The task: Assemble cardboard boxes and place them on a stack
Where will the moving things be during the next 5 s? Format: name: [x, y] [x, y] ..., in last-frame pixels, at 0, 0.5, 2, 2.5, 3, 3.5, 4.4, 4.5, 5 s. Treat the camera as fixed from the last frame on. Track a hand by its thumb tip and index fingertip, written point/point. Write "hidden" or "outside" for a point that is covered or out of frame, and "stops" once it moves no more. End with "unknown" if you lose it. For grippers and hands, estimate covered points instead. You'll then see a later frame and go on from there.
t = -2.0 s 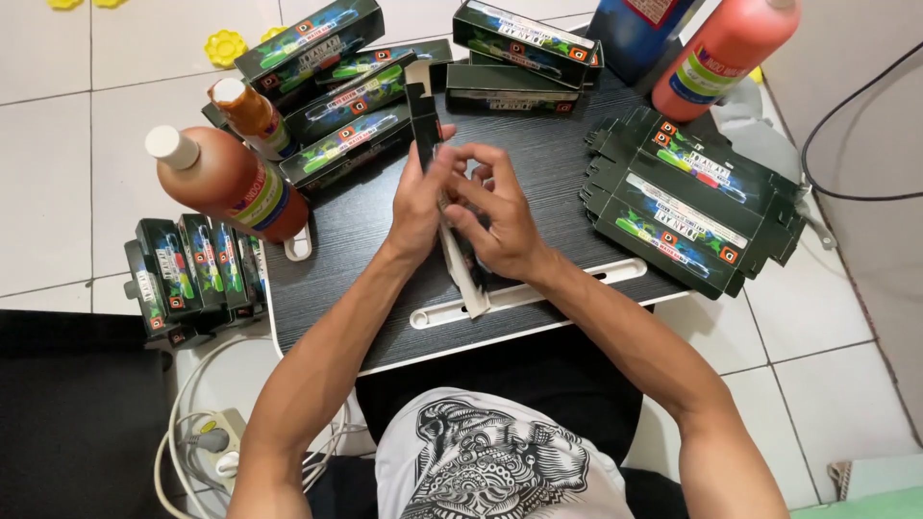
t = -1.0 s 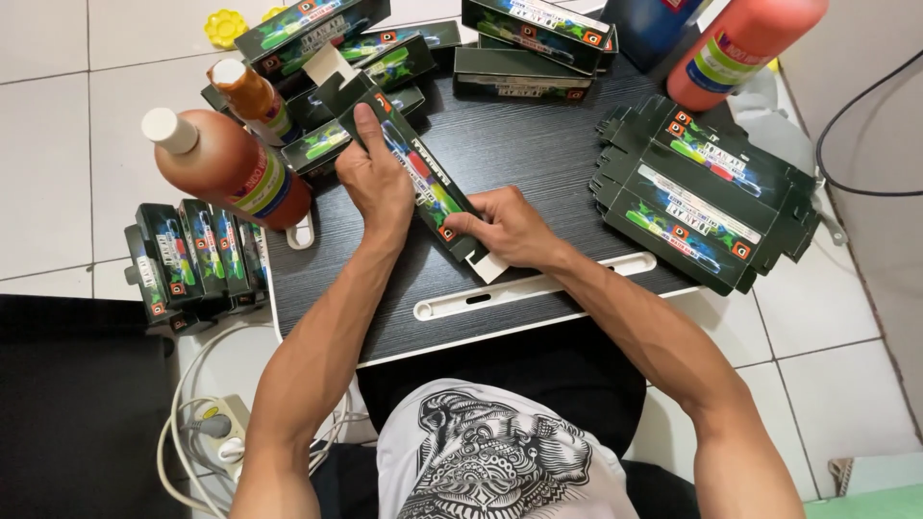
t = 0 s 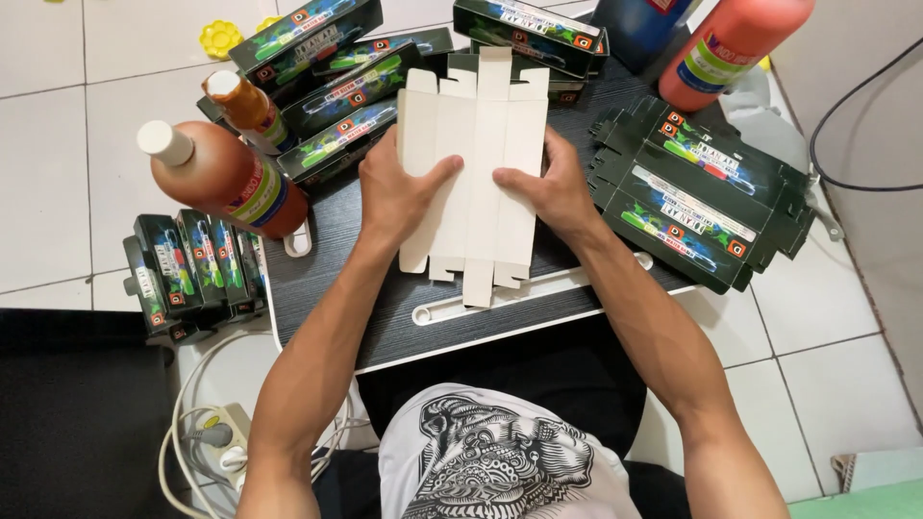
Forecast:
dark green printed cardboard box: [473, 176] [482, 183] [497, 197] [501, 198] [497, 199] [492, 196] [511, 201] [514, 218] [513, 140]
left hand: [461, 157]/[421, 145] [453, 154]/[460, 113] [528, 230]/[466, 137] [508, 243]/[479, 175] [527, 240]/[492, 155] [520, 231]/[487, 149] [508, 234]/[511, 201] [514, 246]/[513, 222] [488, 216]/[487, 221]
right hand: [481, 173]/[503, 145] [505, 138]/[498, 99] [523, 135]/[515, 128] [514, 181]/[518, 180] [518, 187]/[527, 185] [522, 186]/[513, 196] [531, 194]/[538, 209] [531, 204]/[537, 219] [533, 258]/[541, 254]

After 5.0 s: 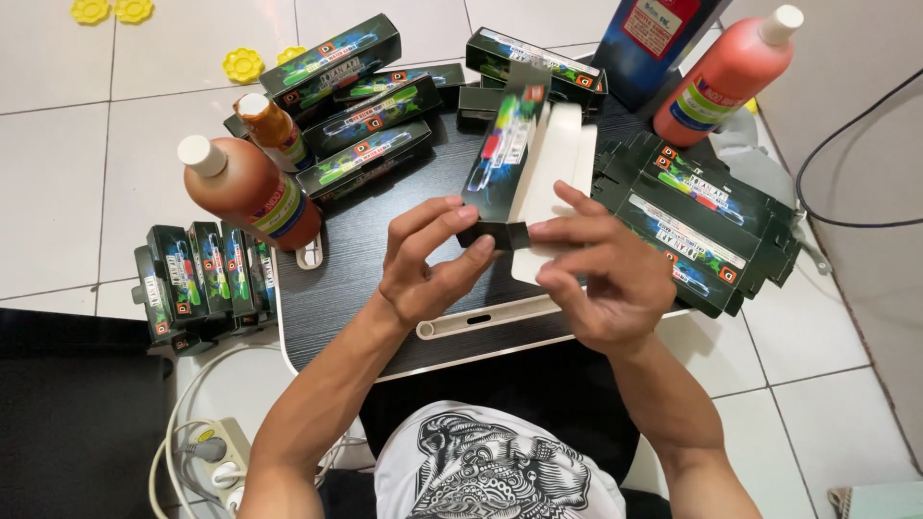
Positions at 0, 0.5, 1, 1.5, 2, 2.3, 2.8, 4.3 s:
dark green printed cardboard box: [522, 166] [510, 139] [508, 127] [530, 111] [490, 138] [473, 142] [479, 143] [521, 229]
left hand: [496, 235]/[496, 239] [495, 235]/[503, 240] [489, 235]/[501, 236] [517, 243]/[474, 184] [447, 184]/[476, 195] [429, 185]/[464, 189] [432, 194]/[463, 197] [533, 307]/[538, 218]
right hand: [539, 273]/[545, 271] [514, 226]/[518, 223] [502, 221]/[499, 219] [509, 202]/[507, 217] [478, 238]/[479, 250] [474, 235]/[472, 245] [478, 243]/[478, 252] [544, 233]/[538, 226]

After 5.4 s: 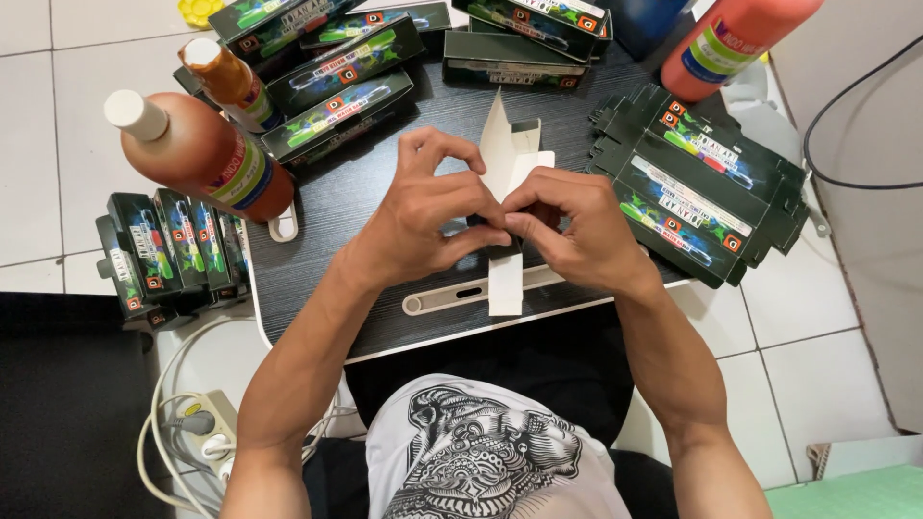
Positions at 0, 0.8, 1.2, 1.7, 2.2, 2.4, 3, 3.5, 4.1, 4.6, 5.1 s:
dark green printed cardboard box: [508, 195] [505, 166] [504, 148] [508, 166] [494, 98] [485, 79] [496, 86] [508, 110] [514, 107] [504, 109] [504, 104]
left hand: [518, 234]/[502, 226] [400, 155]/[406, 138] [507, 184]/[477, 140] [507, 193]/[481, 172] [481, 185]/[452, 181] [477, 181]/[452, 181] [486, 164]/[465, 180] [482, 177]/[470, 202] [476, 168]/[461, 202] [452, 144]/[411, 152] [441, 117]/[397, 56]
right hand: [503, 212]/[497, 213] [538, 148]/[532, 145] [529, 145]/[525, 134] [532, 99]/[531, 111] [475, 164]/[496, 160] [478, 155]/[496, 140] [467, 147]/[479, 153] [464, 163]/[477, 182] [467, 154]/[484, 187] [602, 78]/[628, 62] [572, 113]/[594, 76]

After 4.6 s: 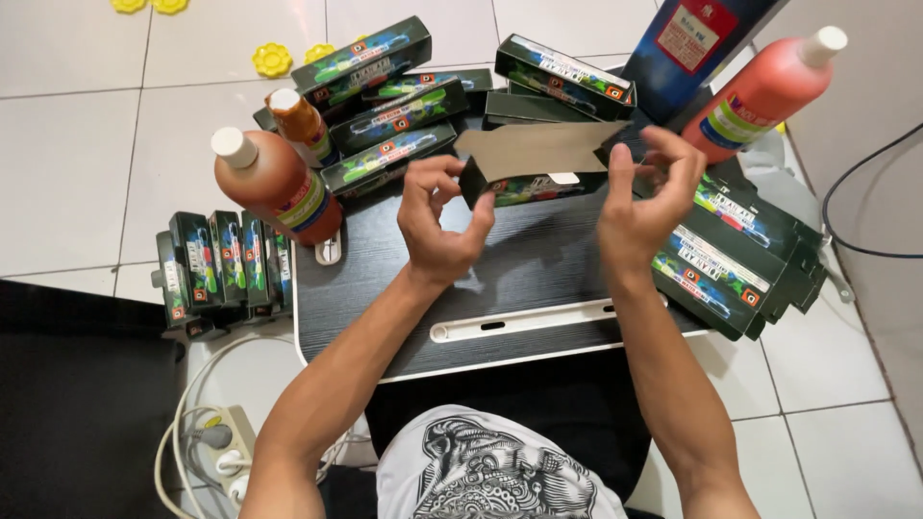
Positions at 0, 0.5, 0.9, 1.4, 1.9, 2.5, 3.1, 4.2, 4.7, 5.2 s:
dark green printed cardboard box: [537, 163] [535, 159] [531, 177] [514, 189] [509, 191] [511, 181] [511, 196] stops
left hand: [490, 190]/[453, 194] [479, 166]/[447, 114] [449, 173]/[449, 139] [442, 198]/[434, 158] [443, 187]/[438, 182] [444, 191]/[449, 168] [451, 186]/[442, 191] [468, 195]/[461, 171] [467, 196]/[462, 172] [462, 199]/[464, 178]
right hand: [624, 142]/[649, 130] [596, 170]/[617, 139] [587, 168]/[594, 154] [587, 184]/[589, 162] [585, 172]/[584, 171] [568, 186]/[575, 157] [560, 189]/[583, 187] [584, 192]/[571, 164] [566, 186]/[567, 168] [569, 187]/[567, 170]

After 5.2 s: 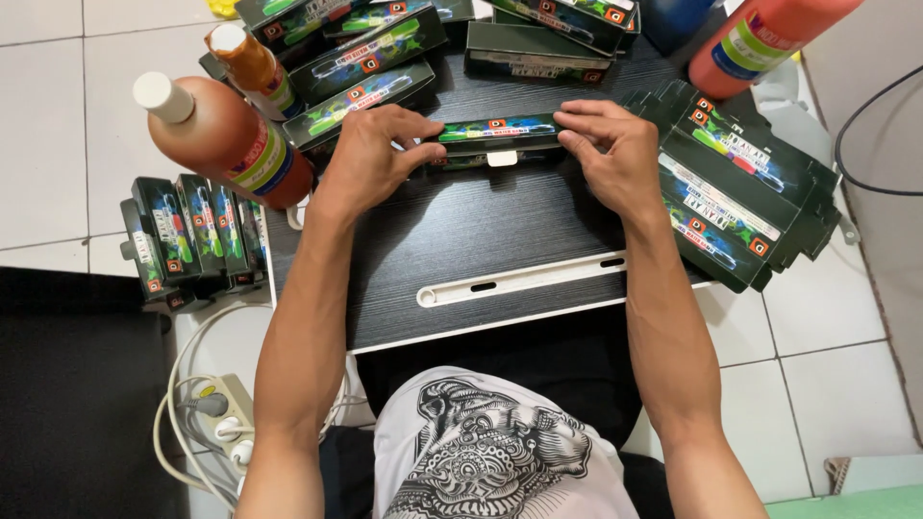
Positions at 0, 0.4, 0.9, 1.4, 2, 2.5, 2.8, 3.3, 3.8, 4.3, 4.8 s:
dark green printed cardboard box: [498, 141] [498, 142] [494, 140] [493, 141] [303, 86] [153, 193] [182, 213] stops
flat printed cardboard box blank: [728, 185] [728, 185] [728, 185] [728, 185] [728, 185] [728, 185] [728, 185] [728, 185] [728, 185] [732, 149] [562, 136]
left hand: [442, 149]/[443, 125] [440, 151]/[440, 126] [443, 151]/[439, 127] [445, 162]/[441, 127] [272, 149]/[223, 119] [159, 233]/[138, 240] [207, 245]/[159, 258] [445, 186]/[439, 180] [490, 172]/[487, 166] [488, 173]/[484, 170] [473, 161]/[458, 116]
right hand: [560, 131]/[559, 112] [558, 138]/[558, 112] [555, 128]/[554, 114] [552, 129]/[554, 113] [567, 108]/[570, 94] [538, 132]/[540, 120] [534, 138]/[536, 128] [544, 151]/[550, 132] [647, 204]/[665, 176] [709, 181]/[701, 181] [643, 125]/[686, 104]

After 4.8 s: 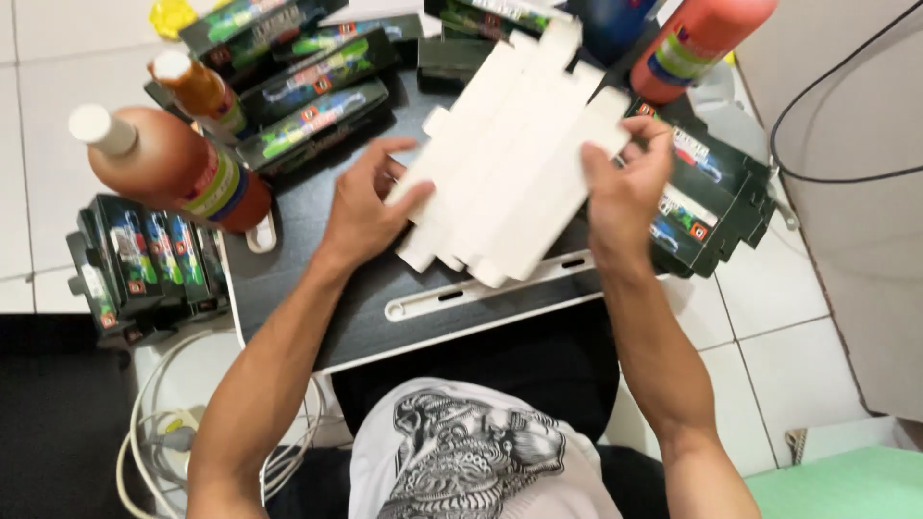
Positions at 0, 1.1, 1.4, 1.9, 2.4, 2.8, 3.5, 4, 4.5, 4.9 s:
flat printed cardboard box blank: [512, 159] [422, 182] [423, 186] [424, 185] [421, 183] [425, 193] [434, 195] [436, 196] stops
left hand: [427, 187]/[408, 143] [468, 235]/[462, 235] [467, 232]/[460, 234] [480, 241]/[439, 223] [477, 240]/[445, 215] [484, 241]/[445, 200] [480, 236]/[440, 194] [469, 235]/[442, 196] stops
right hand: [587, 146]/[625, 124] [478, 220]/[488, 212] [477, 219]/[488, 212] [471, 216]/[491, 203] [469, 214]/[502, 176] [472, 210]/[511, 163] [484, 169]/[519, 159] [483, 187]/[516, 180] [466, 241]/[506, 240] [456, 288]/[489, 280]

